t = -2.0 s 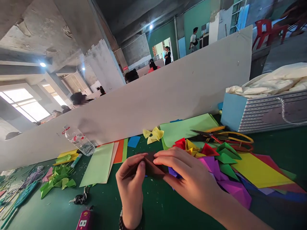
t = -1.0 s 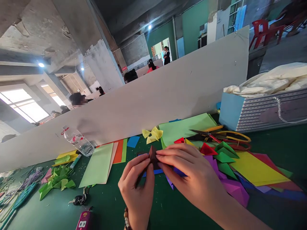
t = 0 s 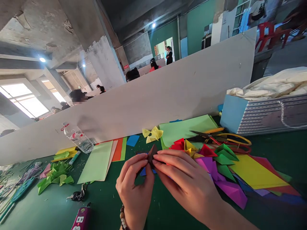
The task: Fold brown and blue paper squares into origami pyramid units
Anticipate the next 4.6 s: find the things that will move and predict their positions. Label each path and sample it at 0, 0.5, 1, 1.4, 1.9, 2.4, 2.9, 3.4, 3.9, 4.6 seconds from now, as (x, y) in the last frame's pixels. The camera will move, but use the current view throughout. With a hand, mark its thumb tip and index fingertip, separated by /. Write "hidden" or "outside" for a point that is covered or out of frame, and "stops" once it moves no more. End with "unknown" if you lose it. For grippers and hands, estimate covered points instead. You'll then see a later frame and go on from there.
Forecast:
brown origami paper: (152, 157) (149, 157) (152, 162) (156, 163) (154, 163) (160, 165) (161, 164) (155, 159) (154, 162) (163, 163)
left hand: (145, 165)/(149, 163) (143, 167)/(148, 164) (144, 161)/(141, 151) (151, 166)/(150, 154) (143, 158)/(145, 151) (155, 164)/(155, 155) (158, 168)/(161, 168) (146, 160)/(148, 157) (150, 166)/(152, 156) (151, 166)/(157, 158)
right hand: (161, 167)/(150, 164) (159, 172)/(146, 165) (161, 165)/(152, 155) (160, 163)/(157, 160) (161, 169)/(155, 163) (166, 158)/(160, 158) (165, 161)/(162, 162) (161, 166)/(156, 143) (160, 164)/(152, 152) (163, 164)/(155, 158)

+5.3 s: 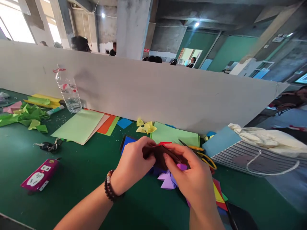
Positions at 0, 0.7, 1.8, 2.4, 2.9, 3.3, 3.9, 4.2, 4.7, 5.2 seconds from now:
brown origami paper: (161, 155) (155, 154) (155, 169) (169, 152) (161, 165) (161, 167) (161, 166) (161, 166) (161, 164) (170, 156)
left hand: (150, 155)/(158, 148) (148, 153)/(161, 151) (157, 160)/(156, 162) (150, 156)/(165, 150) (155, 155)/(151, 167) (155, 157)/(147, 167) (156, 159)/(150, 168) (155, 157)/(149, 166) (156, 154)/(151, 163) (161, 156)/(153, 167)
right hand: (168, 154)/(164, 148) (167, 155)/(162, 151) (160, 162)/(161, 164) (181, 153)/(177, 156) (175, 162)/(165, 164) (176, 166)/(163, 166) (175, 164)/(165, 166) (174, 164)/(164, 166) (176, 162)/(166, 162) (185, 157)/(175, 156)

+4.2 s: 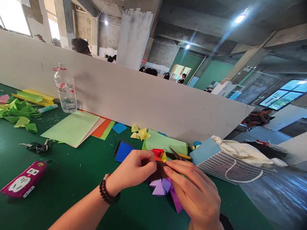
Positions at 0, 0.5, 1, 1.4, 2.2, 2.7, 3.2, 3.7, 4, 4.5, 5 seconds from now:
brown origami paper: (159, 171) (159, 170) (168, 162) (168, 162) (166, 166) (166, 158) (161, 154) (156, 153) (158, 156) (165, 156) (160, 161)
left hand: (153, 163)/(148, 171) (155, 160)/(150, 169) (160, 162)/(152, 172) (158, 166)/(151, 174) (171, 165)/(159, 171) (176, 164)/(173, 167) (166, 161)/(158, 156) (164, 164)/(156, 154) (157, 162)/(163, 149) (159, 161)/(160, 161) (150, 154)/(152, 152)
right hand: (171, 170)/(163, 171) (172, 168)/(164, 168) (180, 163)/(173, 162) (182, 163)/(175, 162) (171, 162)/(175, 164) (170, 171)/(172, 159) (171, 168)/(171, 162) (176, 162)/(172, 159) (164, 164)/(166, 152) (169, 153)/(160, 150) (162, 159)/(160, 161)

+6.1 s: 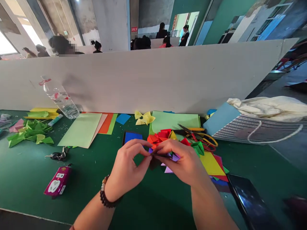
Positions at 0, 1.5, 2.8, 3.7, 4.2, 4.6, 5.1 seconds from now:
brown origami paper: (154, 160) (153, 158) (158, 140) (148, 141) (153, 146) (154, 149) (155, 151)
left hand: (148, 156)/(150, 161) (150, 153)/(155, 153) (159, 148)/(152, 158) (154, 146)/(148, 152) (156, 145)/(156, 147) (159, 149)/(154, 152) (158, 145)/(156, 153)
right hand: (156, 155)/(158, 157) (156, 152)/(154, 153) (169, 147)/(166, 150) (158, 147)/(153, 142) (162, 147)/(157, 144) (163, 149)/(159, 149) (160, 148)/(159, 149)

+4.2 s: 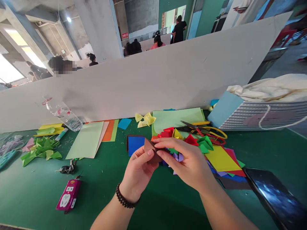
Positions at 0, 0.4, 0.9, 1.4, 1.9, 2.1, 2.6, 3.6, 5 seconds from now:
brown origami paper: (151, 151) (152, 154) (154, 156) (153, 155) (154, 147) (153, 152) (151, 154) (153, 159) (181, 207)
left hand: (154, 150)/(155, 151) (157, 153)/(154, 157) (156, 149)/(155, 157) (153, 150)/(154, 153) (153, 149)/(158, 141) (152, 149)/(158, 146) (152, 152)/(152, 152) (158, 159)/(153, 166) (178, 217)/(179, 209)
right hand: (160, 150)/(155, 148) (161, 152)/(158, 153) (159, 152)/(158, 152) (158, 149)/(154, 148) (162, 146)/(159, 148) (160, 148)/(158, 148) (159, 151)/(154, 152) (165, 157)/(155, 155) (192, 222)/(181, 215)

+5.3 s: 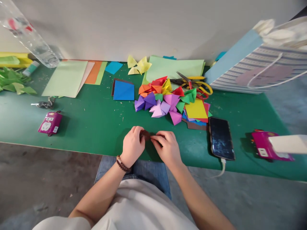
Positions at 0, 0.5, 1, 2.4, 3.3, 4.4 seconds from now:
left hand: (141, 137)/(145, 133) (141, 136)/(144, 134) (142, 138)/(144, 133) (140, 140)/(144, 134) (143, 137)/(148, 137) (145, 139)/(151, 132)
right hand: (153, 139)/(150, 138) (149, 140)/(148, 143) (154, 138)/(154, 140) (153, 141)/(153, 140) (155, 138)/(156, 135) (152, 140)/(154, 145)

